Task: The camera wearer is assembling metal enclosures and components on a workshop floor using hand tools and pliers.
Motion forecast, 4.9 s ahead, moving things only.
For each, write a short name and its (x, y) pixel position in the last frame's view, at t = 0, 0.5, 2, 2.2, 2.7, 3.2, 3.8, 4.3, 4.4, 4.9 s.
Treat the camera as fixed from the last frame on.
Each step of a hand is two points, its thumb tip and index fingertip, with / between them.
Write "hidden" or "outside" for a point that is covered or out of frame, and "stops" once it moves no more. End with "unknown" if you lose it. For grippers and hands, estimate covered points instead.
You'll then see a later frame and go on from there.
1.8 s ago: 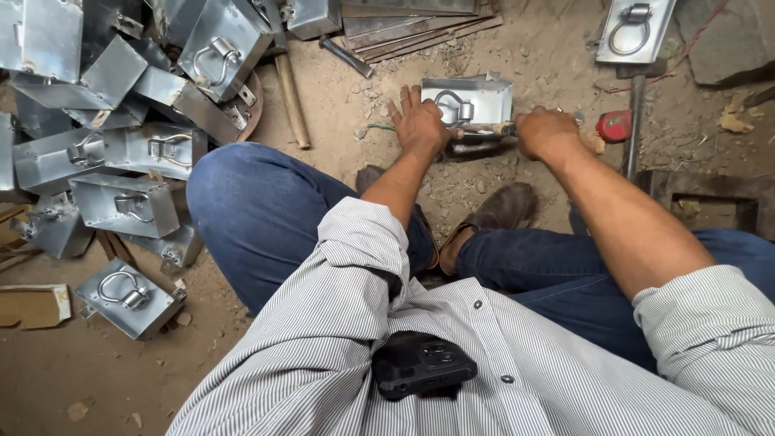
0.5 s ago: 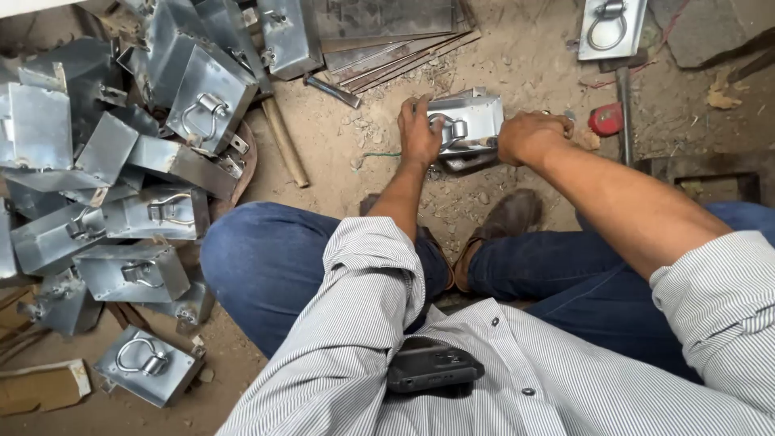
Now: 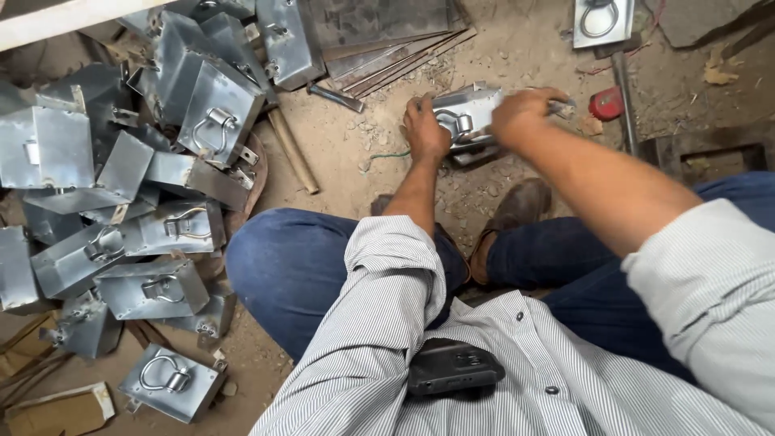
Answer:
metal enclosure with ring handle: (466, 119) (469, 121) (463, 117) (459, 117) (464, 116) (468, 108) (477, 104) stops
pliers with dark handles: (496, 128) (509, 134) (524, 117) (489, 131) (538, 99) (528, 50) (531, 130) (556, 99) (536, 119) (509, 128)
left hand: (437, 131)/(430, 95) (435, 132)/(428, 94) (441, 135)/(424, 101) (442, 134)/(423, 101) (446, 128)/(429, 124) (465, 128)/(438, 122) (457, 119)/(443, 123) (463, 110)/(444, 114) (472, 114)/(438, 112) (464, 127)/(465, 98)
right hand: (512, 141)/(519, 119) (528, 138)/(532, 132) (504, 144)/(512, 123) (509, 140)/(519, 108) (544, 115)/(540, 108) (547, 71)/(519, 32) (542, 149)/(537, 98) (544, 125)/(550, 99) (527, 137)/(530, 117) (511, 144)/(513, 147)

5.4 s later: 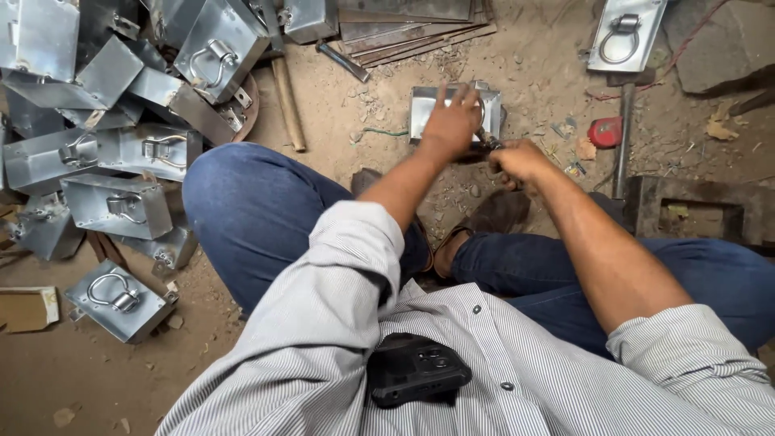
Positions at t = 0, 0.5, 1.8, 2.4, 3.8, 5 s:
metal enclosure with ring handle: (458, 114) (454, 132) (461, 123) stops
pliers with dark handles: (490, 144) (510, 136) (468, 175) (463, 177) (480, 157) (492, 147)
left hand: (469, 129)/(478, 106) (481, 126)/(483, 112) (475, 86)/(478, 76) (472, 84)/(477, 80) stops
right hand: (491, 160)/(491, 158) (503, 151)/(499, 155) (475, 189)/(459, 179) (460, 174)/(454, 177) (483, 153)/(478, 157) (498, 145)/(491, 155)

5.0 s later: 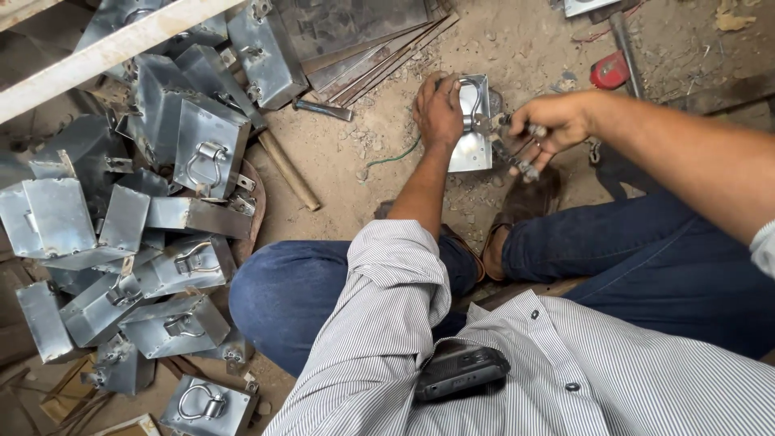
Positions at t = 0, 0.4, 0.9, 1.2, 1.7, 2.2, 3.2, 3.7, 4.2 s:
pliers with dark handles: (506, 136) (502, 132) (491, 156) (499, 151) (503, 138) (495, 158) (503, 151) (533, 133) (538, 114)
left hand: (457, 86)/(459, 78) (457, 88)/(459, 80) (459, 86)/(461, 78) (458, 86)/(460, 78) (461, 87)/(464, 79) (462, 88)/(463, 79) (461, 88)/(465, 80) (471, 84)/(466, 92) (479, 160)/(467, 149)
right hand: (511, 131)/(508, 143) (502, 123)/(505, 139) (486, 157)/(486, 162) (496, 146)/(493, 161) (502, 128)/(499, 147) (494, 153)/(491, 169) (505, 137)/(513, 150) (535, 145)/(536, 152) (543, 128)/(550, 121)

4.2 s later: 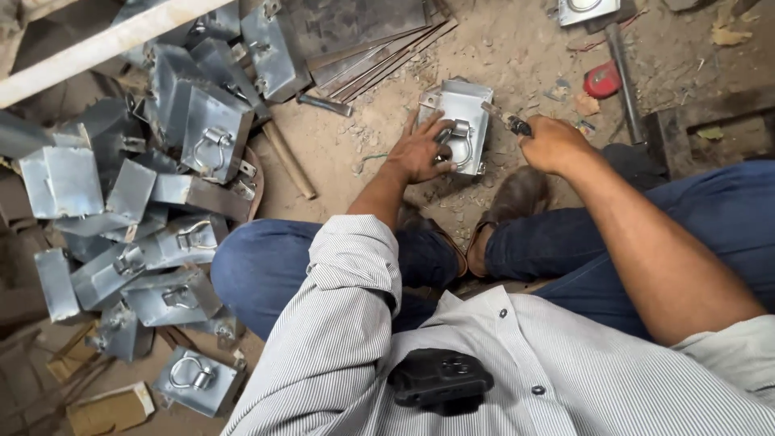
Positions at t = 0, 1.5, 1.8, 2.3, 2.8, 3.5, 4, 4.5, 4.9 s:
metal enclosure with ring handle: (460, 126) (452, 145) (457, 146) (457, 136) (462, 142) (464, 141) (466, 142) (463, 135) (458, 135)
pliers with dark handles: (516, 125) (512, 120) (509, 127) (515, 112) (564, 146) (549, 138) (533, 129) (527, 110) (520, 115)
left hand: (457, 167)/(447, 156) (440, 124)/(445, 114) (453, 131)/(461, 128) (455, 171)/(440, 167) (475, 118)/(467, 113) (461, 99)/(470, 87) (466, 112)/(476, 97) (448, 173)/(452, 164) (448, 177)/(446, 175)
right hand: (520, 139)/(528, 133) (513, 134)/(527, 130) (507, 133)/(519, 132) (515, 119)/(528, 123) (559, 158)/(572, 145) (547, 143)/(563, 144) (536, 133)/(548, 136) (530, 115)/(541, 116) (520, 120)/(527, 113)

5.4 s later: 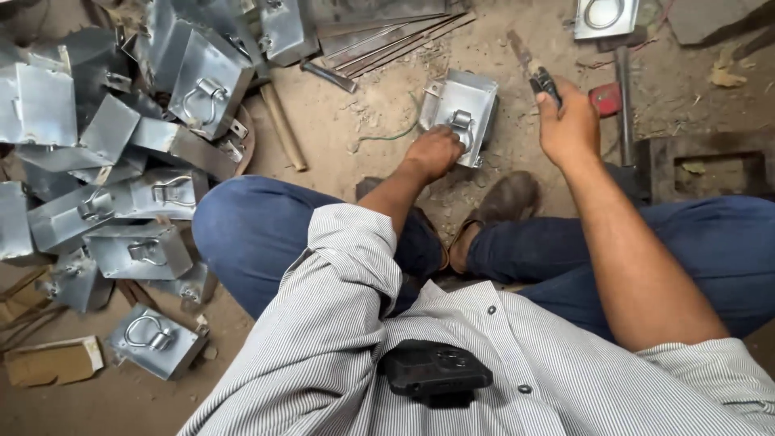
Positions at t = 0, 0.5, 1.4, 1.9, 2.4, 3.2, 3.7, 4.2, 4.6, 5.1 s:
pliers with dark handles: (541, 80) (543, 88) (562, 59) (544, 87) (523, 114) (510, 156) (512, 147) (506, 154) stops
left hand: (450, 152)/(456, 150) (481, 90)/(476, 60) (466, 84)/(483, 68) (474, 117)/(490, 98) (476, 162)/(462, 144) (482, 163)/(470, 148) (486, 164)/(472, 148) (485, 165)/(473, 147) (483, 160)/(472, 148) (472, 149)/(467, 153)
right hand: (538, 98)/(543, 86) (549, 96)/(556, 91) (573, 69)/(561, 68) (551, 102)/(539, 108) (527, 120)/(508, 119) (513, 139)/(506, 153) (511, 134)/(512, 145) (503, 146)/(499, 154) (499, 152)/(495, 161) (502, 153)/(499, 162)

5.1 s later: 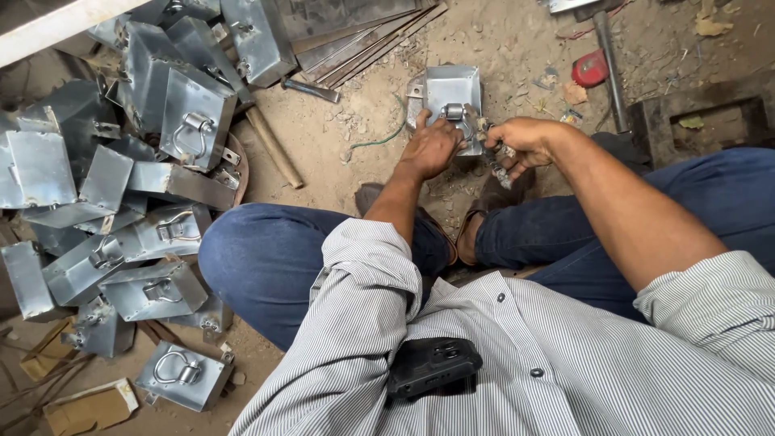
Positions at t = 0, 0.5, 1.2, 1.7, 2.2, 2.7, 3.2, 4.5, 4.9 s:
metal enclosure with ring handle: (453, 110) (455, 108) (453, 105) (454, 103) (456, 98) (483, 74) (653, 17) (636, 27) (636, 27)
pliers with dark handles: (490, 147) (505, 141) (556, 143) (547, 152) (544, 154) (541, 157) stops
left hand: (457, 143)/(453, 147) (477, 126)/(466, 127) (450, 63)/(436, 59) (431, 67)/(436, 58) (443, 63)/(443, 49) (464, 105)/(461, 57) (331, 92)/(317, 51) (151, 169)/(107, 164) (153, 169)/(158, 179)
right hand: (487, 142)/(486, 151) (511, 130)/(503, 138) (576, 143)/(579, 141) (548, 130)/(556, 117) (474, 127)/(487, 92) (500, 95)/(495, 105) (643, 27)/(628, 24) (537, 61)/(533, 62) (538, 67)/(533, 66)

